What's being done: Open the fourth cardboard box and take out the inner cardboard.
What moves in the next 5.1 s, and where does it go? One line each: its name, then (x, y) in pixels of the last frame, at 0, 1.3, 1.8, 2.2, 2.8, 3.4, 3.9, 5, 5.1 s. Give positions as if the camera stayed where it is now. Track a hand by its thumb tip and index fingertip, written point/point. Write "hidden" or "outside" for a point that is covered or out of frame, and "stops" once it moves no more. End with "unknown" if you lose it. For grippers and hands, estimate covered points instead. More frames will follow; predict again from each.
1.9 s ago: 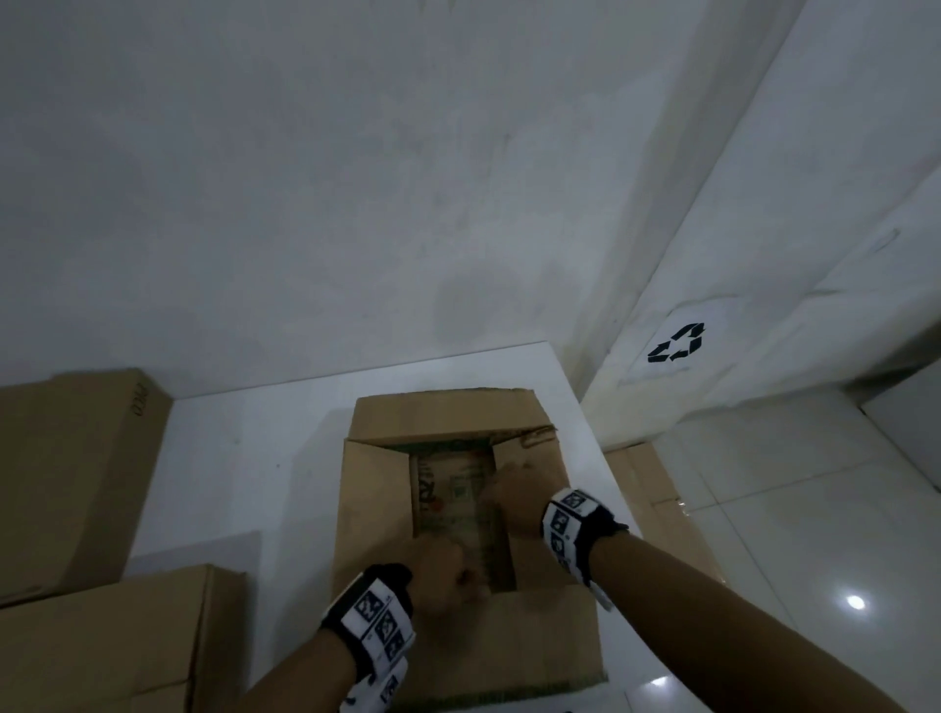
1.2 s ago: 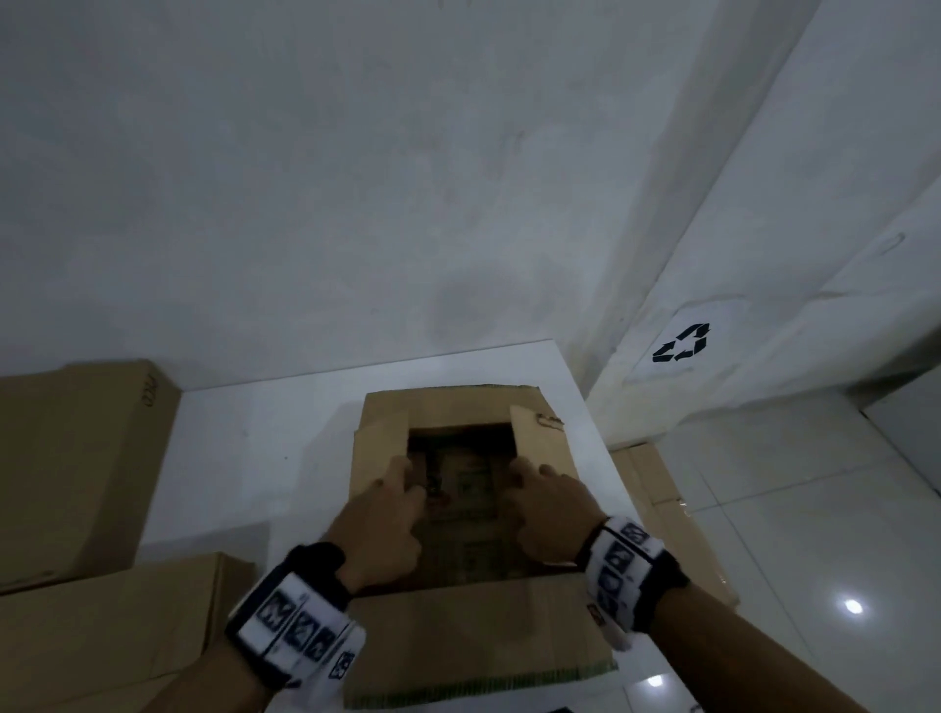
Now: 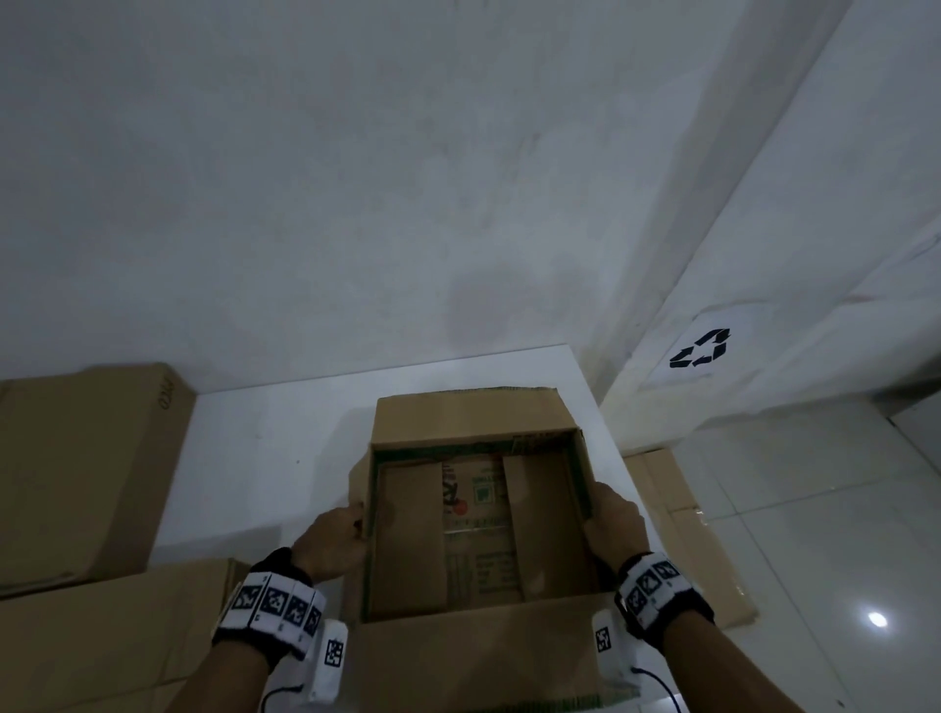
brown cardboard box marked PICO: (482, 532) (555, 531) (529, 507) (522, 500) (486, 506) (528, 450) (478, 522) (488, 526) (487, 525)
left hand: (378, 540)/(378, 538) (381, 394)/(384, 405) (383, 386)/(384, 397) (390, 383)/(387, 398) (351, 416)/(354, 429) (396, 417)/(384, 403) (336, 562)/(336, 555) (411, 596)/(357, 507) (412, 597)/(358, 508)

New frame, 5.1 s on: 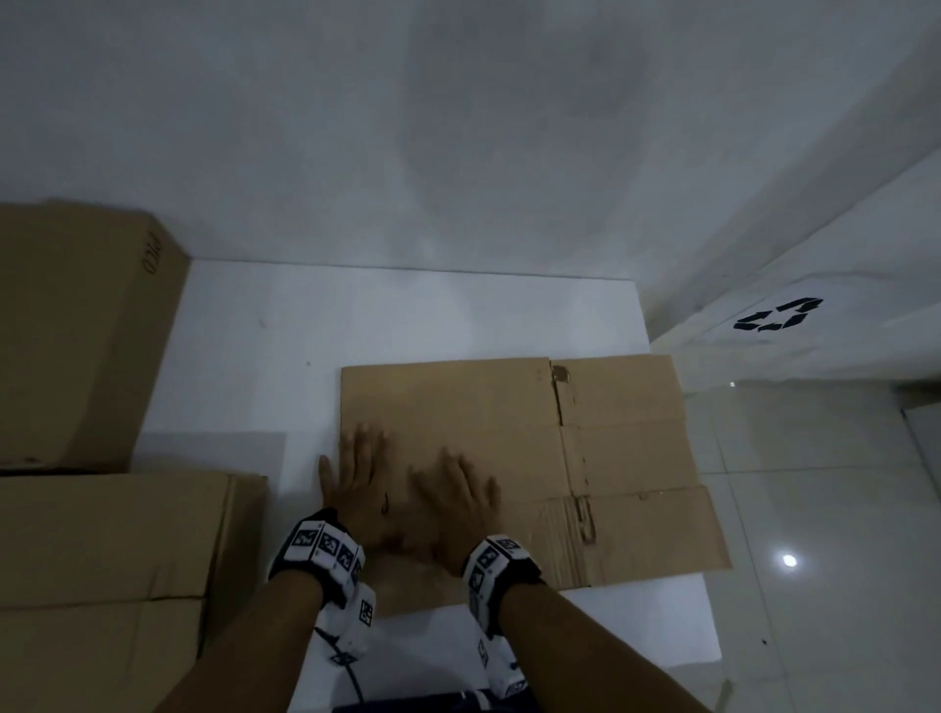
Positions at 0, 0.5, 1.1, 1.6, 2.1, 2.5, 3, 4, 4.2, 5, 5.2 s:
brown cardboard box marked PICO: (518, 478) (521, 475) (520, 478) (529, 478) (516, 470) (513, 473) (527, 504) (832, 623) (857, 585) (829, 551) (804, 551)
left hand: (425, 536)/(376, 432) (424, 549)/(383, 432) (428, 545)/(385, 432) (438, 527)/(381, 430) (428, 486)/(377, 422) (475, 415)/(457, 361) (487, 420)/(476, 415) (737, 561)/(752, 571) (753, 520)/(773, 538) (771, 517)/(769, 528) (736, 543)/(737, 542)
right hand: (415, 543)/(415, 470) (499, 532)/(511, 449) (569, 504)/(592, 446) (605, 490)/(642, 439) (606, 533)/(623, 495) (562, 585)/(599, 598) (550, 586)/(575, 578) outside/(914, 684) outside/(937, 641) (889, 570)/(868, 557) (853, 543)/(835, 538)

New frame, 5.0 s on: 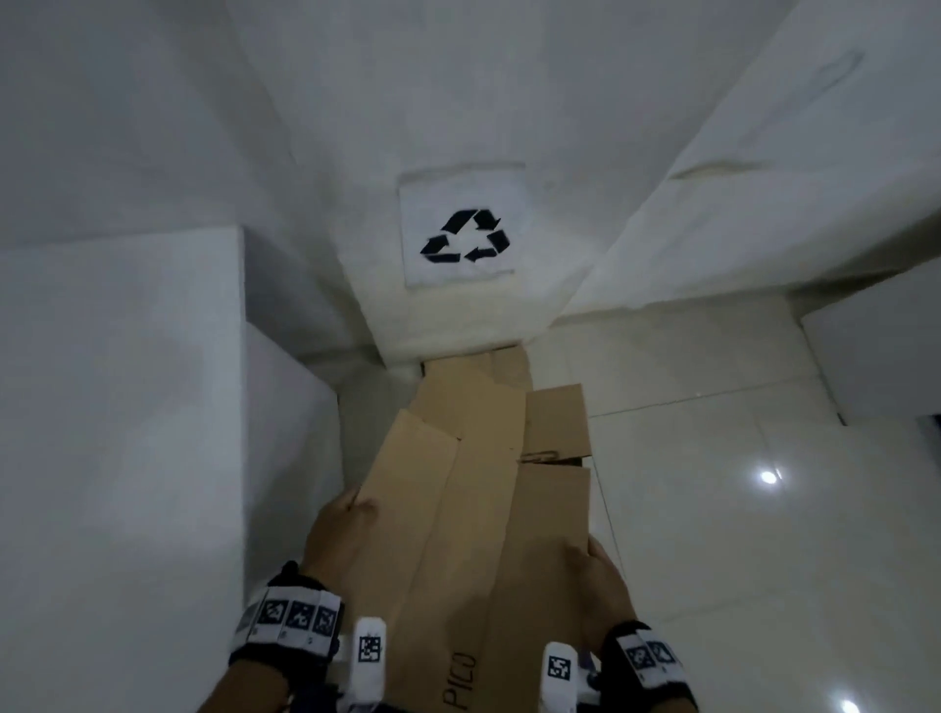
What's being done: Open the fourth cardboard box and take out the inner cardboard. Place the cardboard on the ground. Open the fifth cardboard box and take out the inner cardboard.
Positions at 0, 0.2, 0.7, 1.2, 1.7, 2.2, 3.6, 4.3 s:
brown cardboard box marked PICO: (470, 537) (501, 528) (504, 459) (494, 433) (483, 448) stops
left hand: (376, 507)/(375, 520) (408, 530)/(415, 527) (459, 501)/(456, 491) (458, 479)/(449, 464) (452, 480)/(443, 470) unknown
right hand: (567, 547)/(560, 529) (575, 507)/(564, 503) (557, 464)/(550, 462) (542, 443)/(547, 441) (569, 483)/(575, 476) unknown

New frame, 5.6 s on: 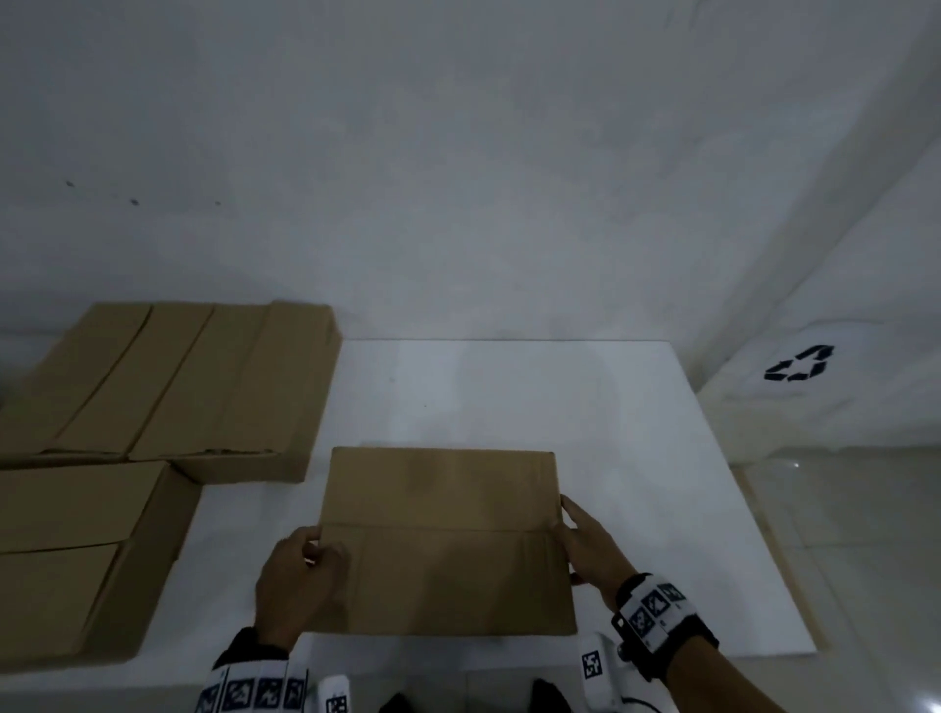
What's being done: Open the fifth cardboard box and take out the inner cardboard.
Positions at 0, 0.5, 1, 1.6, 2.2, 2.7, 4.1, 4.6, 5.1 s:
brown cardboard box with green-edged flaps: (441, 537) (474, 524) (474, 525) (477, 524) (476, 526) (480, 530) (482, 540) stops
left hand: (335, 545)/(328, 535) (374, 531)/(367, 511) (372, 533)/(366, 509) (371, 532)/(369, 511) (368, 535)/(370, 512) (326, 516)/(355, 551) (383, 650)/(408, 595) (427, 555)/(430, 553) (444, 558)/(439, 568)
right hand: (547, 507)/(543, 492) (583, 522)/(586, 526) (585, 518)/(586, 513) (596, 521)/(594, 532) (598, 492)/(584, 516) (608, 435)/(595, 448) (543, 453)/(524, 427) (512, 545)/(525, 553) (506, 554)/(510, 545)

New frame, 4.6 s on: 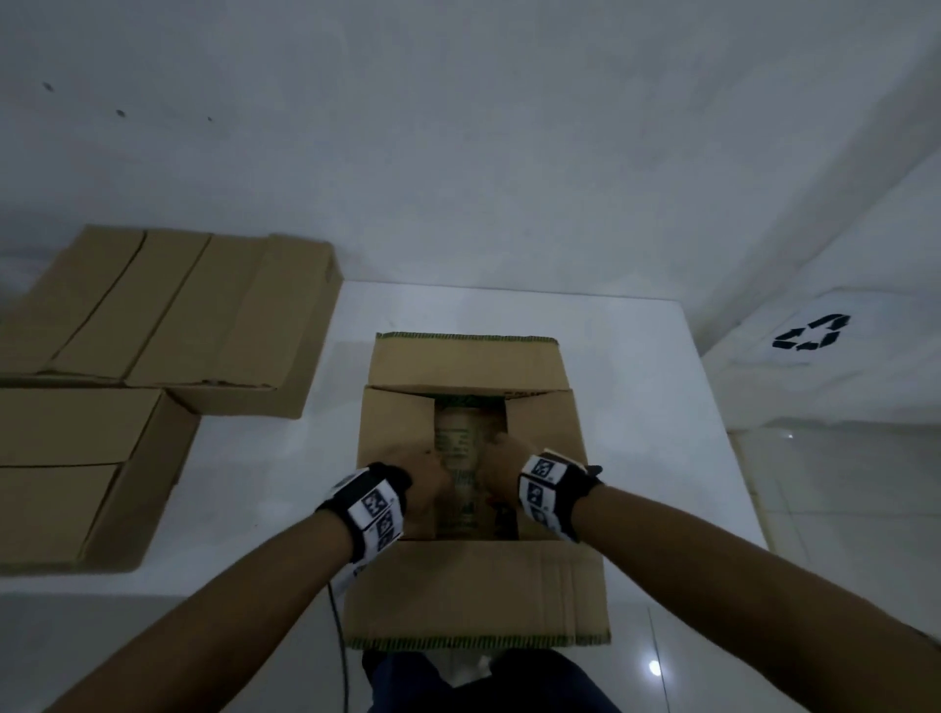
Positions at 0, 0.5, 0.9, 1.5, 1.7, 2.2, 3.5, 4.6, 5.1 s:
brown cardboard box with green-edged flaps: (470, 478) (474, 483) (475, 482) (474, 481) (475, 484) (476, 494) (525, 451) (568, 431) (566, 462)
left hand: (420, 494)/(423, 493) (437, 497)/(431, 506) (275, 483)/(320, 500) (358, 478)/(340, 479) (367, 483)/(355, 490) (362, 498)/(353, 497) (423, 342)/(426, 358) (403, 319)/(417, 322) (428, 306)/(432, 333)
right hand: (504, 490)/(516, 498) (497, 498)/(502, 490) (616, 464)/(604, 470) (576, 463)/(614, 439) (582, 462)/(594, 475) (592, 475)/(597, 484) (490, 425)/(505, 417) (472, 383)/(468, 388) unknown

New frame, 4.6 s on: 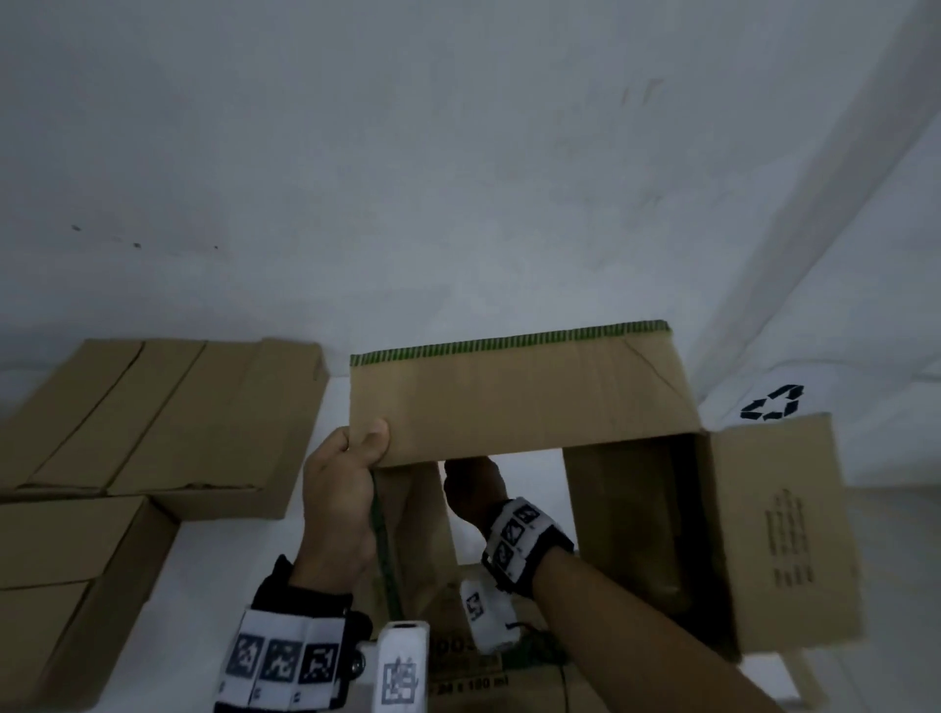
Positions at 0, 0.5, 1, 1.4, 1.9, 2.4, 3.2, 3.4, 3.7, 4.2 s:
brown cardboard box with green-edged flaps: (544, 515) (538, 546) (533, 541) (456, 541) (568, 485) (487, 524) (516, 566) (511, 563) (512, 558) (518, 559)
left hand: (382, 417)/(396, 419) (404, 406)/(410, 429) (396, 418)/(402, 437) (315, 435)/(322, 421) (440, 413)/(436, 435) (371, 513)/(362, 510) (418, 633)/(385, 538) (432, 633)/(390, 540) (436, 628)/(391, 540) (437, 636)/(392, 534)

